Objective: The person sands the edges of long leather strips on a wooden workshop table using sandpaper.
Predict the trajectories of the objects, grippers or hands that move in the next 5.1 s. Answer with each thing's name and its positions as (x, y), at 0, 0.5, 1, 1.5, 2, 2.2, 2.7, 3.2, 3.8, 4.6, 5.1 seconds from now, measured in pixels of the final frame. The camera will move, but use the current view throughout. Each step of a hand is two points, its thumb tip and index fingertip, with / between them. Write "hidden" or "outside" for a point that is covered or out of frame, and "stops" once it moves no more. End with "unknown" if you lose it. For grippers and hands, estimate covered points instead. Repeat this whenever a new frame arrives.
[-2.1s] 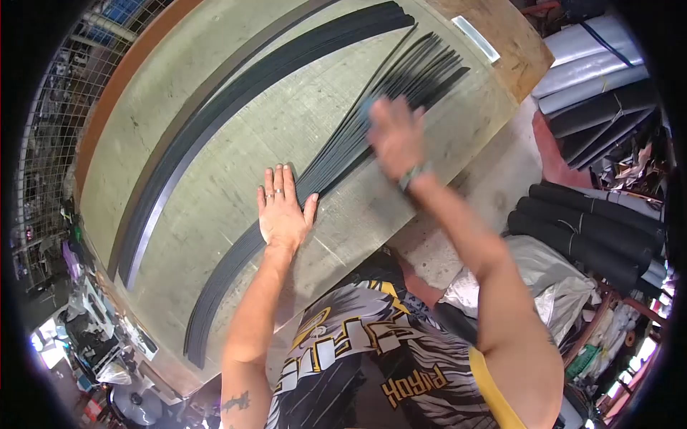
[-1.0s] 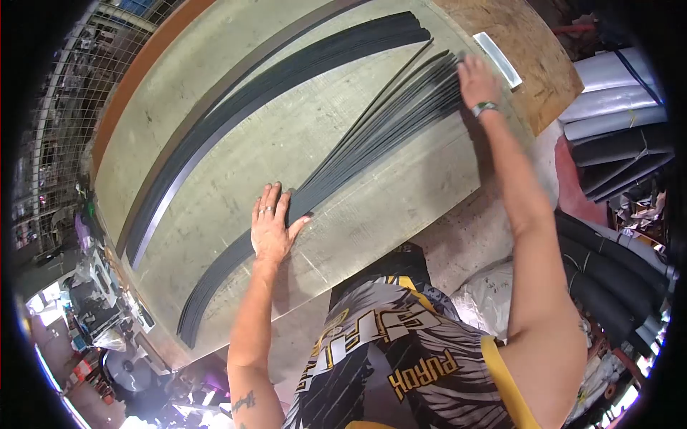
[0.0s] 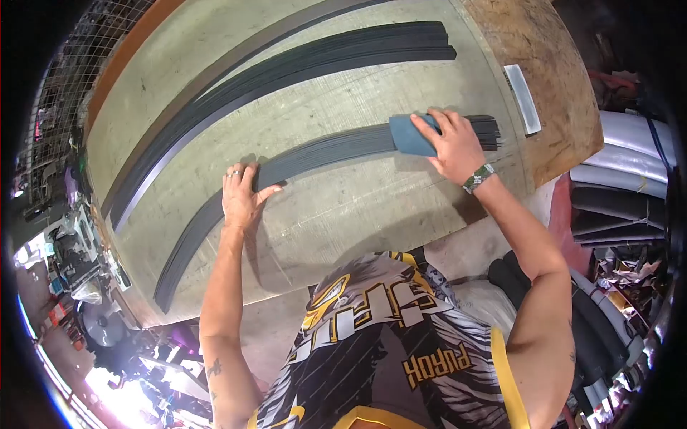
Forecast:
bundle of dark leather strips: (281, 167) (309, 149) (308, 152) (221, 196) (189, 227) (186, 233) (183, 237) (179, 246) (183, 240) (163, 270) (169, 264)
blue-grey sandpaper with red back: (411, 134) (368, 141) (450, 118) (439, 111) (170, 270) (225, 193) (193, 200) (186, 211) (201, 191) (168, 251) (222, 187)
left hand: (279, 190)/(255, 164) (291, 172)/(265, 146) (294, 174)/(267, 148) (190, 253)/(160, 245) (179, 284)/(163, 280) (179, 283)/(164, 279) (179, 283)/(165, 279) (179, 283)/(166, 275) (179, 284)/(166, 277) (173, 304)/(155, 292) (148, 319)/(148, 295)
right hand: (427, 154)/(414, 117) (374, 170)/(372, 131) (430, 137)/(452, 116) (429, 128)/(443, 108) (180, 278)/(167, 267) (224, 209)/(231, 190) (199, 216)/(197, 198) (192, 224)/(188, 209) (203, 202)/(204, 187) (180, 262)/(169, 252) (217, 195)/(219, 171)

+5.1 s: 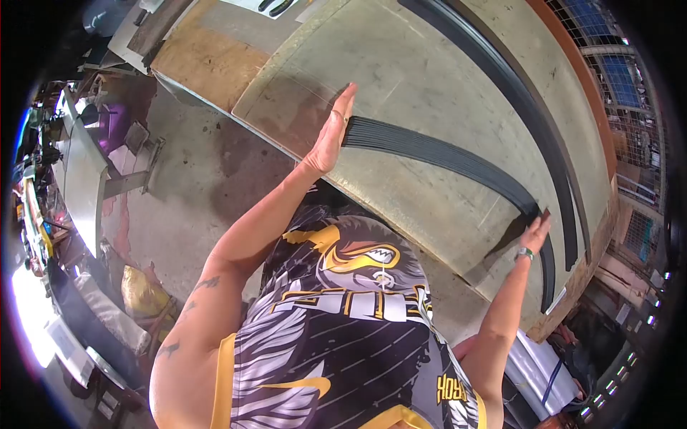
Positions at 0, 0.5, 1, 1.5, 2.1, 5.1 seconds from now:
bundle of dark leather strips: (488, 175) (471, 167) (467, 161) (484, 169) (520, 192) (509, 196)
blue-grey sandpaper with red back: (539, 216) (511, 180) (504, 162) (524, 197) (564, 255) hidden
left hand: (334, 112)/(351, 86) (364, 154)/(355, 107) (362, 154)/(353, 122) (361, 153)/(354, 122) (361, 148)/(360, 125) (388, 162)/(372, 133)
right hand: (536, 214)/(545, 210) (505, 188)/(515, 179) (488, 170)/(499, 160) (519, 202)/(526, 202) (560, 254)/(556, 249) (463, 160)/(474, 149)

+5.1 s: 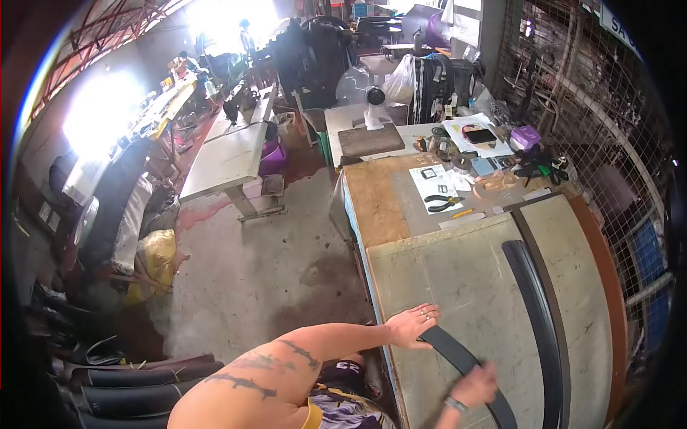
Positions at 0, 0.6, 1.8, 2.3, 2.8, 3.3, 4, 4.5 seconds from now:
bundle of dark leather strips: (497, 405) (499, 404) (510, 418) (502, 406) (500, 400) (497, 400) (490, 384) (449, 343)
blue-grey sandpaper with red back: hidden (466, 365) (463, 378) (450, 370) (446, 360) (466, 366) (465, 362) hidden
left hand: (430, 346)/(434, 323) (429, 346)/(435, 322) (430, 347)/(438, 322) (431, 337)/(436, 323) (431, 339)/(436, 324) (432, 338)/(436, 323) (365, 160)/(360, 160) (362, 158)/(353, 146)
right hand: (478, 371)/(490, 367) (464, 369)/(478, 362) (461, 389)/(476, 380) (443, 378)/(461, 365) (446, 368)/(460, 358) (463, 367)/(477, 361) (458, 367)/(471, 358) (456, 351)/(471, 346)

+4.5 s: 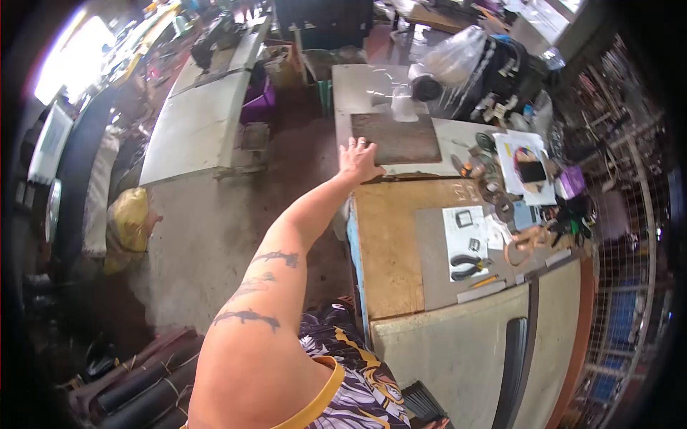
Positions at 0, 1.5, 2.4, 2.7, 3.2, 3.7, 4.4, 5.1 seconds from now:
bundle of dark leather strips: (429, 410) outside outside outside outside outside outside outside
blue-grey sandpaper with red back: hidden (439, 420) (431, 420) outside outside outside (453, 426) outside
left hand: (382, 173)/(372, 149) (389, 284)/(400, 271) (406, 409)/(424, 400) (411, 408)/(427, 401) (412, 410)/(429, 397) (414, 412)/(435, 398) stops
right hand: (434, 420)/(447, 417) (432, 420)/(448, 417) (415, 424)/(430, 419) outside outside outside (445, 426)/(456, 425) outside

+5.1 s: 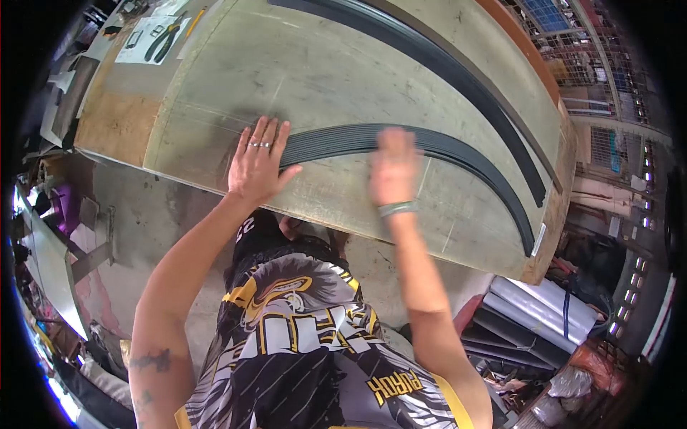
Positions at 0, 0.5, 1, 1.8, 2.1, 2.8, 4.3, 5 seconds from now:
bundle of dark leather strips: (429, 143) (439, 145) (435, 144) (443, 146) (431, 141) (428, 141) (427, 152) (411, 149)
blue-grey sandpaper with red back: (389, 136) (376, 147) (355, 154) (412, 139) (443, 144) (427, 131) (455, 154) (474, 154)
left hand: (293, 163)/(284, 121) (293, 162)/(286, 122) (294, 169)/(287, 125) (294, 175)/(288, 129) (294, 180)/(291, 135) (293, 173)/(292, 134) (292, 152)/(290, 123) (294, 166)/(284, 128)
right hand: (375, 157)/(382, 133) (364, 166)/(370, 143) (348, 175)/(354, 144) (400, 144)/(418, 130) (434, 151)/(444, 139) (412, 136)/(427, 126) (443, 165)/(452, 154) (467, 155)/(475, 153)

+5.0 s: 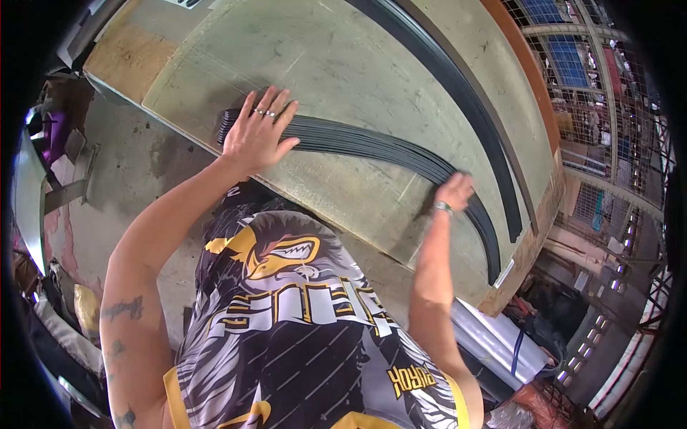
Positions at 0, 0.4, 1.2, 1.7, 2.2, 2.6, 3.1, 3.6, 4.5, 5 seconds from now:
bundle of dark leather strips: (406, 154) (407, 154) (408, 155) (415, 157) (415, 157) (426, 164) (426, 163) (420, 159) (407, 157) (408, 153)
blue-grey sandpaper with red back: (463, 176) (444, 167) (340, 147) (346, 150) (327, 148) (421, 157) (423, 153) (424, 150) (446, 162) (477, 196)
right hand: (456, 175)/(464, 175) (431, 177)/(444, 165) (324, 163)/(338, 138) (324, 164)/(339, 142) (352, 160)/(371, 141) (403, 163)/(422, 155) (408, 160)/(423, 153) (411, 158)/(424, 151) (438, 165)/(443, 164) (477, 198)/(481, 191)

